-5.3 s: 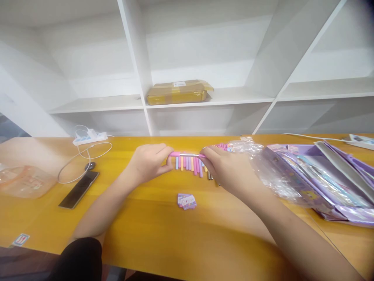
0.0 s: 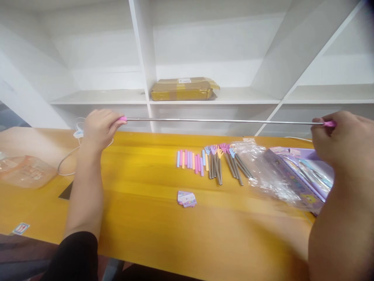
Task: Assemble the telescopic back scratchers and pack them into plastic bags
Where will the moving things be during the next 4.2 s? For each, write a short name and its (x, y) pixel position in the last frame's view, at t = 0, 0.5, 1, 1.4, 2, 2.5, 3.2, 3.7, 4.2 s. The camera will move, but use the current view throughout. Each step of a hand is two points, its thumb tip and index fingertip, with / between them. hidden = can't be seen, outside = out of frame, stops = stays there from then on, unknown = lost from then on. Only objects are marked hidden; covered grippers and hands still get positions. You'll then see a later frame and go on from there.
pink telescopic back scratcher: (225, 121) (226, 122) (226, 123) (195, 160) (191, 155) (192, 157) (191, 159) (192, 159) (195, 160)
left hand: (126, 120)/(123, 121) (127, 123)/(124, 123) (132, 125)/(130, 126) (184, 158)/(176, 158) (178, 157)/(170, 155) (179, 158)/(170, 156) (181, 161)/(171, 159) (176, 157)/(177, 157) (177, 160)/(181, 158)
right hand: (314, 122)/(316, 123) (316, 123)/(320, 126) (307, 121)/(311, 124) (214, 159)/(211, 159) (207, 159)/(214, 161) (209, 161)/(211, 160) (217, 162)/(209, 164) (215, 161)/(211, 165) (219, 159)/(215, 163)

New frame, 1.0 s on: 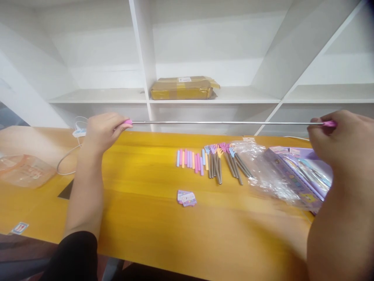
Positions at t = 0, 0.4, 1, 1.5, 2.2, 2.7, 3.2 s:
pink telescopic back scratcher: (227, 123) (196, 159) (192, 154) (192, 156) (191, 158) (192, 159) (195, 160)
left hand: (132, 124)/(130, 125) (184, 157)/(176, 157) (178, 156)/(170, 154) (180, 157)/(170, 155) (181, 160)/(171, 158) (176, 156)/(177, 157) (177, 159)/(181, 157)
right hand: (308, 121)/(312, 124) (214, 158)/(212, 158) (208, 159)/(214, 161) (209, 160)/(211, 160) (218, 161)/(209, 163) (215, 161)/(212, 165) (219, 159)/(215, 163)

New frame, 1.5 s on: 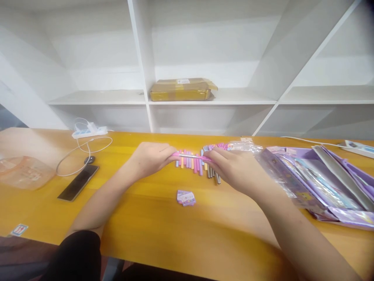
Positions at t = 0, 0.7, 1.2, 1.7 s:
left hand: (179, 158)/(170, 156) (180, 161)/(171, 158) (176, 157)/(176, 157) (177, 159)/(181, 157)
right hand: (207, 160)/(210, 160) (216, 161)/(208, 163) (213, 161)/(210, 165) (217, 159)/(214, 162)

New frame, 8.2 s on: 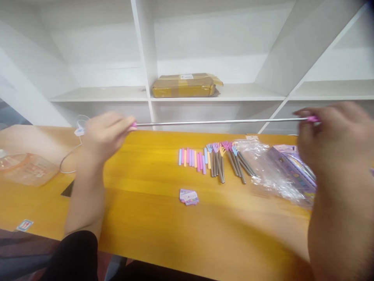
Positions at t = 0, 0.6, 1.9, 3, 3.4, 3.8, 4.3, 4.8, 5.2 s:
pink telescopic back scratcher: (222, 121) (191, 163) (169, 144) (193, 183) (247, 175) (220, 191) (213, 193) (209, 194) (213, 194)
clear plastic bag: hidden hidden (253, 153) (190, 204) (179, 179) (165, 163) (168, 178) (170, 174) (175, 175)
left hand: (134, 124)/(136, 124) (185, 163)/(181, 164) (165, 146)/(166, 148) (193, 191)/(198, 195) (179, 172)/(190, 177) (161, 154)/(171, 161) (194, 190)/(190, 183) (188, 178)/(185, 176) (187, 176)/(187, 180)
right hand: (304, 119)/(297, 113) (203, 165)/(201, 165) (253, 162)/(260, 160) (197, 181)/(193, 178) (245, 155)/(232, 160) (209, 175)/(208, 183) (196, 186)/(200, 190) (202, 187)/(211, 202) (206, 186)/(219, 201)

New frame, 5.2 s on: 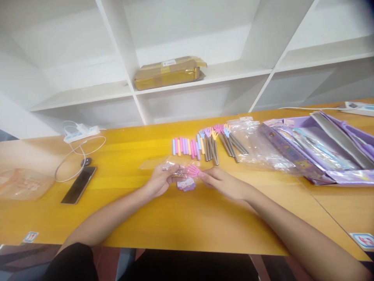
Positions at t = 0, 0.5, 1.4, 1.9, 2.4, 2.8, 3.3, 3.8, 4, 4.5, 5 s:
pink telescopic back scratcher: (206, 179) (202, 179) (194, 182) (187, 178) (181, 176) (172, 164) (174, 167) (176, 168) (177, 171) (176, 174) (173, 169)
clear plastic bag: (168, 167) (169, 170) (173, 171) (173, 167) (172, 170) (164, 160) (168, 163) (174, 165) (174, 169) (173, 172) (171, 167)
left hand: (179, 166)/(180, 170) (184, 171)/(189, 175) (194, 186)/(198, 191) (183, 174)/(186, 184) (190, 182)/(193, 190) (169, 164)/(173, 172) (170, 165)/(177, 167) (189, 192)/(191, 200) (189, 195)/(192, 204) (192, 195)/(190, 203) (177, 169)/(183, 182)
right hand: (198, 172)/(213, 185) (195, 178)/(197, 185) (191, 178)/(191, 160) (190, 187)/(188, 163) unknown

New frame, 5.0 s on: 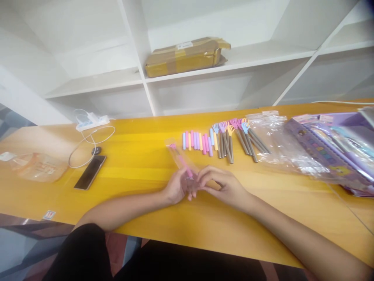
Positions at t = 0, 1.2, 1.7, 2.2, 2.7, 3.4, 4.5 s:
pink telescopic back scratcher: (183, 163) (184, 159) (183, 157) (180, 156) (180, 157) (183, 161) (182, 164)
clear plastic bag: (181, 161) (179, 152) (177, 150) (175, 150) (174, 151) (177, 154) (174, 155)
left hand: (187, 164)/(192, 177) (196, 172)/(195, 173) (204, 184)/(198, 176) (204, 182)/(200, 176) (204, 184)/(204, 173) (202, 185)/(201, 184) (205, 191)/(210, 183)
right hand: (202, 188)/(201, 188) (202, 178)/(200, 177) (202, 179)/(201, 178) (202, 177)/(203, 171) (200, 179)/(207, 186) (204, 176)/(203, 195) (206, 178)/(204, 197)

